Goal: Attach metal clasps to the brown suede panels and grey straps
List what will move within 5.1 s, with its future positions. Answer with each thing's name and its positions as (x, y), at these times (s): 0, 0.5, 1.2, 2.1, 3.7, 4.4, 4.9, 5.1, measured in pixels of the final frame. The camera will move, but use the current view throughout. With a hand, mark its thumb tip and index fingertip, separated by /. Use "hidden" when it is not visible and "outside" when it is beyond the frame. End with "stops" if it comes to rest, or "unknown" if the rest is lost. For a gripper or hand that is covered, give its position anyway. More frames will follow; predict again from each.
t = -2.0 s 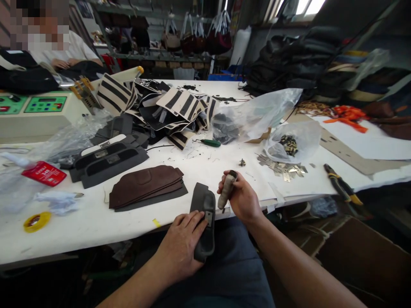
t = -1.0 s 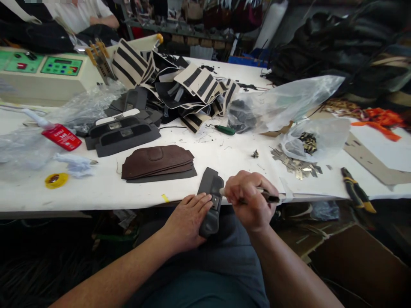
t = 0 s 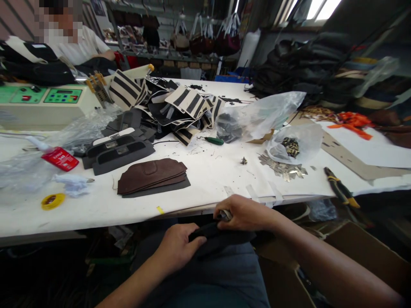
grey-backed panel with clasp: (217, 234) (211, 221) (215, 222) (186, 206) (133, 158) stops
tape-wrapped hand tool: (225, 216) (224, 191) (218, 198) (236, 179) stops
brown suede panel with grey back: (152, 174) (152, 174) (152, 174) (152, 174) (169, 173) (202, 187) stops
gold metal clasp: (243, 161) (243, 161) (243, 161) (243, 161) (249, 160) (219, 193) (198, 210) (192, 210)
left hand: (204, 236)/(201, 238) (210, 212)/(209, 220) (211, 210)/(210, 220) (185, 203)/(178, 213) (159, 173)/(163, 166) (202, 183)/(202, 174) (195, 210)/(194, 199) (187, 208)/(189, 200)
right hand: (223, 221)/(219, 218) (226, 169)/(227, 182) (209, 183)/(215, 197) (222, 178)/(224, 170) (249, 163)/(248, 157) (215, 198)/(215, 196) (197, 211)/(195, 203) (194, 217)/(194, 207)

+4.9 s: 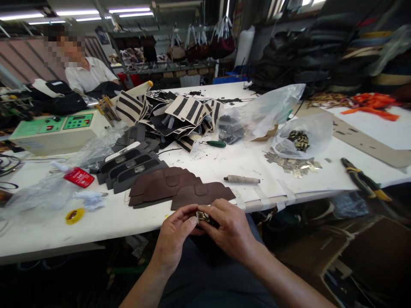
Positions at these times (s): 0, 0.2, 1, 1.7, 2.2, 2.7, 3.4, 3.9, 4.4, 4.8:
brown suede panel with grey back: (203, 194) (203, 194) (203, 194) (203, 194) (203, 194) (203, 194) (203, 194) (203, 194) (206, 192) (200, 204)
gold metal clasp: (202, 216) (195, 217) (197, 216) (202, 214) (203, 213) (203, 216) (202, 225) (205, 207) (207, 195) (210, 197)
left hand: (197, 217)/(197, 206) (189, 216)/(192, 207) (188, 210)/(194, 208) (193, 210)/(196, 208) (206, 223)/(199, 205) (202, 232)/(201, 209) (199, 231)/(203, 215) (200, 204)/(198, 188) (194, 201)/(193, 186) (195, 202)/(198, 193)
right hand: (200, 218)/(197, 210) (197, 225)/(196, 215) (202, 228)/(204, 222) (214, 210)/(213, 225) unknown

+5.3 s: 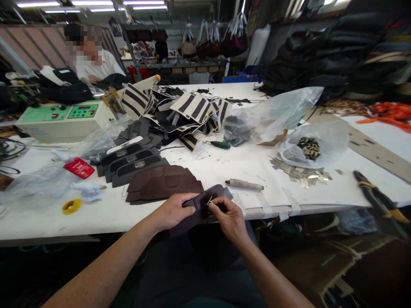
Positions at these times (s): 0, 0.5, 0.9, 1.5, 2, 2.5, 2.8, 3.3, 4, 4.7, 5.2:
brown suede panel with grey back: (199, 209) (200, 212) (202, 215) (205, 219) (206, 225) (207, 232) (209, 226) (203, 237) (208, 234) (221, 235) (220, 249)
gold metal clasp: (209, 202) (210, 206) (211, 210) (215, 213) (215, 221) (222, 226) (221, 228) (220, 230) (218, 227) (217, 249) hidden
left hand: (195, 211)/(206, 198) (198, 214)/(210, 198) (201, 219)/(212, 202) (204, 223)/(212, 206) (201, 229)/(219, 214) (208, 235)/(216, 218) (205, 234)/(224, 219) (208, 236)/(215, 226) (208, 233)/(222, 224) (206, 240)/(220, 238) (205, 251)/(218, 251)
right hand: (211, 203)/(211, 207) (212, 208)/(212, 212) (213, 213)/(213, 218) (217, 217)/(217, 221) (216, 225)/(219, 231) (222, 229)/(226, 234) (222, 231)/(225, 237) (222, 230)/(225, 235) (221, 228)/(224, 236) (225, 243)/(226, 227) (225, 252)/(224, 247)

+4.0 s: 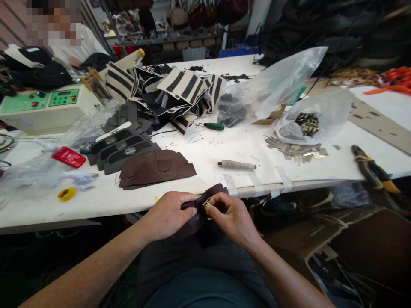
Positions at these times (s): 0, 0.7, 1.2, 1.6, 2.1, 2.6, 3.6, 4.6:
brown suede panel with grey back: (195, 211) (206, 211) (204, 223) (203, 226) (201, 233) (195, 225) (187, 231) (189, 206)
gold metal clasp: (205, 204) (202, 223) hidden hidden hidden hidden hidden hidden
left hand: (195, 210)/(209, 201) (191, 216)/(204, 213) (189, 225)/(200, 224) (190, 228)/(203, 225) (186, 232)/(199, 231) (179, 228)/(188, 228) (177, 233)/(185, 235) (178, 226)/(187, 218)
right hand: (207, 205)/(210, 212) (209, 218)/(211, 203) (208, 224)/(208, 221) (207, 228)/(209, 223) (207, 230)/(205, 231) (204, 230)/(200, 219) (199, 237)/(189, 230) (190, 219)/(189, 203)

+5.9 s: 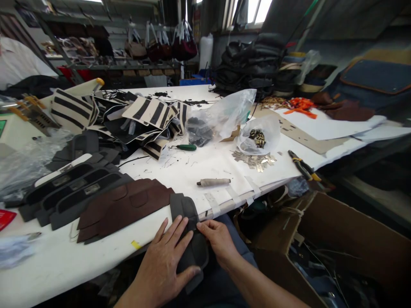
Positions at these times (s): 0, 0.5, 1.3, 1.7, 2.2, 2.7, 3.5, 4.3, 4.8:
tape-wrapped hand tool: (214, 182) (214, 182) (214, 182) (214, 182) (214, 182) (214, 182) (195, 205) (196, 213) (216, 229)
small metal backing plate: hidden hidden (264, 167) (193, 224) stops
left hand: (193, 264)/(194, 233) (189, 249)/(193, 225) (170, 257)/(192, 226) (174, 254)/(189, 223) (176, 256)/(191, 229) (177, 254)/(191, 228) (176, 253)/(190, 227) (180, 251)/(188, 226) (178, 254)/(188, 227)
right hand: (197, 223)/(201, 232) (248, 179)/(247, 180) (261, 163)/(263, 166) (189, 222)/(192, 222) (191, 221)/(193, 221) (200, 198)/(200, 191) (186, 187)/(193, 198) (182, 207)/(191, 219) (198, 227)/(207, 237)

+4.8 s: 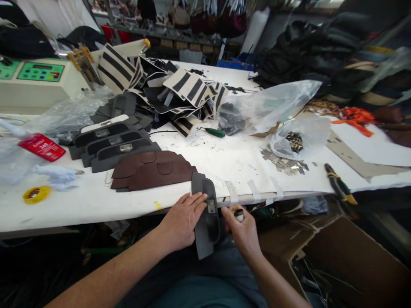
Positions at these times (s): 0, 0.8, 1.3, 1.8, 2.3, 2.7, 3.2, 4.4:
tape-wrapped hand tool: (238, 216) (239, 183) (230, 191) (236, 191) (220, 195) (245, 173) (253, 160) (253, 160)
brown suede panel with grey back: (206, 214) (216, 232) (215, 219) (216, 217) (216, 220) (214, 233) (193, 210) (124, 142)
left hand: (195, 226)/(208, 207) (210, 223)/(204, 229) (210, 208)/(209, 219) (211, 206)/(211, 220) (211, 207)/(211, 220) (213, 225)/(204, 236) (182, 209)/(179, 211) (133, 177)/(127, 169)
right hand: (222, 209)/(227, 220) (227, 189)/(231, 188) (233, 169)/(233, 182) (229, 176)/(230, 189) (214, 185)/(217, 199) (235, 170)/(239, 167) (213, 198)/(211, 196) (161, 151)/(161, 145)

